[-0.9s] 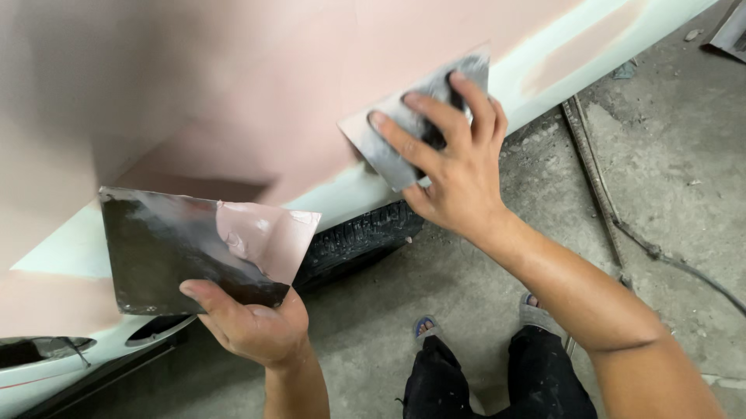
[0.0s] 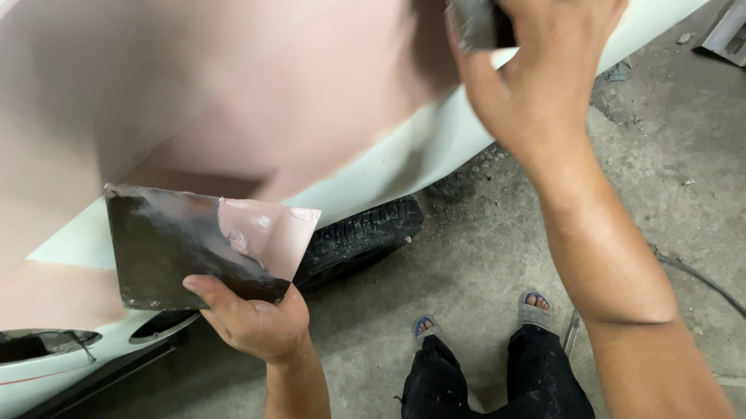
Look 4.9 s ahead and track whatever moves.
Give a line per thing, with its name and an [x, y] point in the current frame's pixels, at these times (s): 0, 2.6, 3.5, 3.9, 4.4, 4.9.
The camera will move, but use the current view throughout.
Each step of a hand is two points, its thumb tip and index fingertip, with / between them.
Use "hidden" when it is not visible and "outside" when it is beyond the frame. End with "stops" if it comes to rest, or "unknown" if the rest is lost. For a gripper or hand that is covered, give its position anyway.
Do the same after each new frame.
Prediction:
metal plate with pink body filler: [204, 248] [229, 226] [273, 204] [351, 139] [297, 178] [291, 192]
metal putty spreader: [480, 21] outside [485, 151] [483, 183] outside [513, 60]
left hand: [253, 246]/[184, 280] [276, 227]/[212, 251] [257, 235]/[250, 196] [324, 176]/[322, 153] [347, 197]/[302, 207] [329, 217]/[296, 211]
right hand: [479, 41]/outside [496, 50]/outside [486, 199]/[454, 153] [511, 225]/[451, 200] outside [488, 108]/[471, 70]

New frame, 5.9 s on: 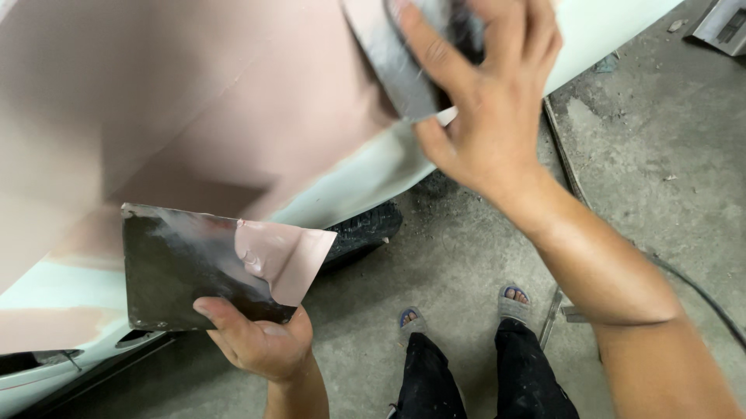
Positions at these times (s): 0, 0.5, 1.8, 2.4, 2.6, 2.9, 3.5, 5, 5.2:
metal plate with pink body filler: [217, 269] [222, 258] [257, 217] [269, 222] [269, 221] [260, 221] [264, 209] [273, 185] [278, 192]
metal putty spreader: [417, 49] [431, 132] hidden [523, 64] outside [523, 36] [472, 113] outside [521, 55]
left hand: [267, 271]/[196, 305] [206, 294]/[197, 251] [238, 253]/[230, 208] [254, 254]/[239, 208] [253, 255]/[239, 207] [262, 260]/[214, 233] [253, 244]/[244, 198] [322, 205]/[268, 223] [321, 212]/[273, 215]
right hand: [430, 101]/[413, 27] [429, 186]/[392, 146] unknown

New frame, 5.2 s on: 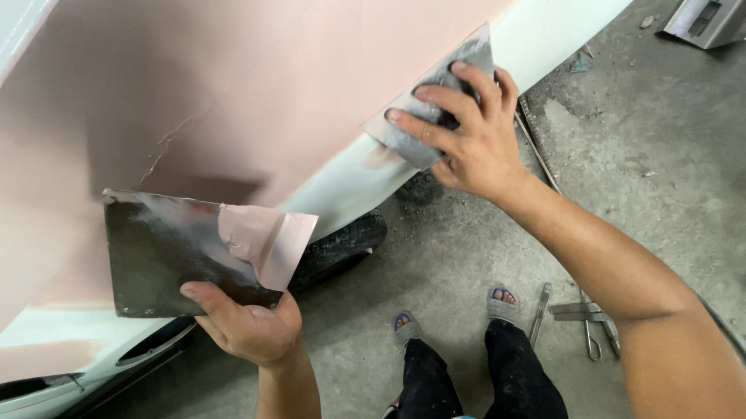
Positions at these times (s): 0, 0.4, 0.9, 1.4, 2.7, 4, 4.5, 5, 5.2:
metal plate with pink body filler: [200, 254] [199, 268] [195, 263] [203, 262] [227, 318] [248, 288] [240, 274] [243, 277] [252, 267]
metal putty spreader: [434, 102] [492, 20] [412, 33] [410, 144] outside hidden [441, 59] outside outside
left hand: [251, 261]/[185, 281] [258, 264]/[188, 305] [255, 265]/[176, 296] [216, 288]/[183, 262] [192, 360]/[201, 302] [217, 331]/[222, 274] [205, 315]/[216, 263] [211, 315]/[218, 262] [220, 305]/[227, 254]
right hand: [427, 142]/[393, 119] [494, 57]/[489, 7] [432, 89]/[409, 13] [416, 191]/[376, 152] outside unknown

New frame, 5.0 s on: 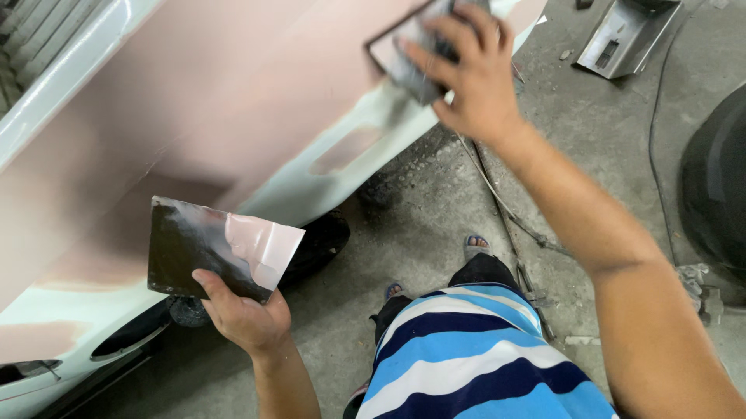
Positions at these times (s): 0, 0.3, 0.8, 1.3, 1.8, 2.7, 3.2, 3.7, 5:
metal plate with pink body filler: [218, 250] [225, 243] [228, 233] [231, 231] [222, 230] [229, 228] [222, 219] [209, 220] [291, 276]
metal putty spreader: [427, 47] [432, 8] [425, 56] [438, 17] [402, 19] [432, 35] [447, 43] [477, 61] [393, 316]
left hand: [193, 275]/[199, 240] [200, 268]/[206, 233] [204, 260]/[209, 228] [207, 258]/[212, 224] [199, 253]/[204, 220] [204, 250]/[207, 216] [200, 241]/[203, 208] [182, 247]/[188, 210] [269, 275]/[295, 271]
right hand: [432, 92]/[404, 56] [461, 26]/outside [431, 95]/[398, 69] [452, 61]/[433, 16] [424, 61]/[400, 16] unknown

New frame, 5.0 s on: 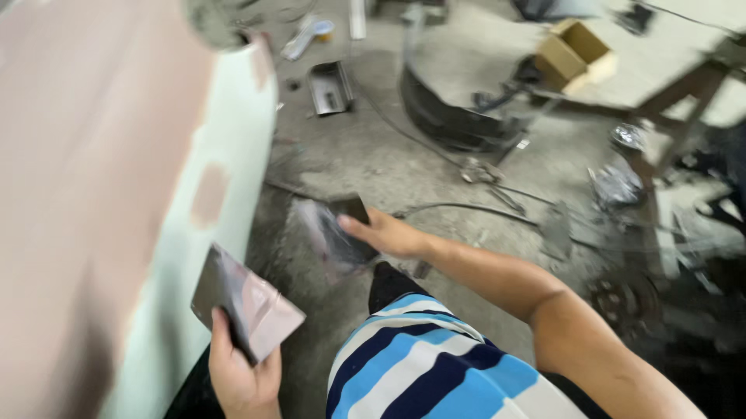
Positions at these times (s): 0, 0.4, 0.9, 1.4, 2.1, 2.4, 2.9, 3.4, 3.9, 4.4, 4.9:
metal plate with pink body filler: [242, 305] [248, 273] [258, 153] [261, 136] [240, 281] [262, 296] [278, 268] [271, 263] [267, 243] [271, 214] [276, 175]
metal putty spreader: [336, 235] [340, 226] [389, 74] outside outside outside outside outside [32, 85] outside outside
left hand: [223, 319]/[243, 299] [230, 301]/[245, 281] [280, 151]/[295, 142] [240, 155]/[248, 142] [244, 303]/[235, 290] [268, 315]/[259, 305] [287, 285]/[280, 277] [279, 278]/[269, 273] [277, 257]/[267, 253] [279, 227]/[266, 226] [281, 190]/[271, 187]
right hand: [339, 231]/[324, 233] [344, 206]/[336, 219] [429, 43]/[375, 61] outside outside outside outside [27, 151]/[5, 189] [86, 67]/[57, 101] outside/[111, 25] outside

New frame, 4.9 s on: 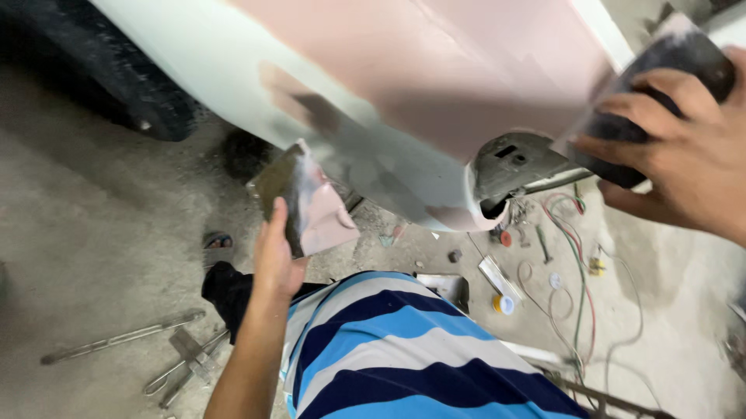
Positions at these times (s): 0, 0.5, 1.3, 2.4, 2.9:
metal plate with pink body filler: [303, 203] [358, 203] [44, 176] outside outside
metal putty spreader: [647, 102] [426, 240] hidden outside outside
left hand: [277, 201]/[293, 191] [325, 205]/[354, 185] outside/[40, 171] outside outside
right hand: [606, 182]/[586, 139] [458, 303]/[410, 248] outside outside outside

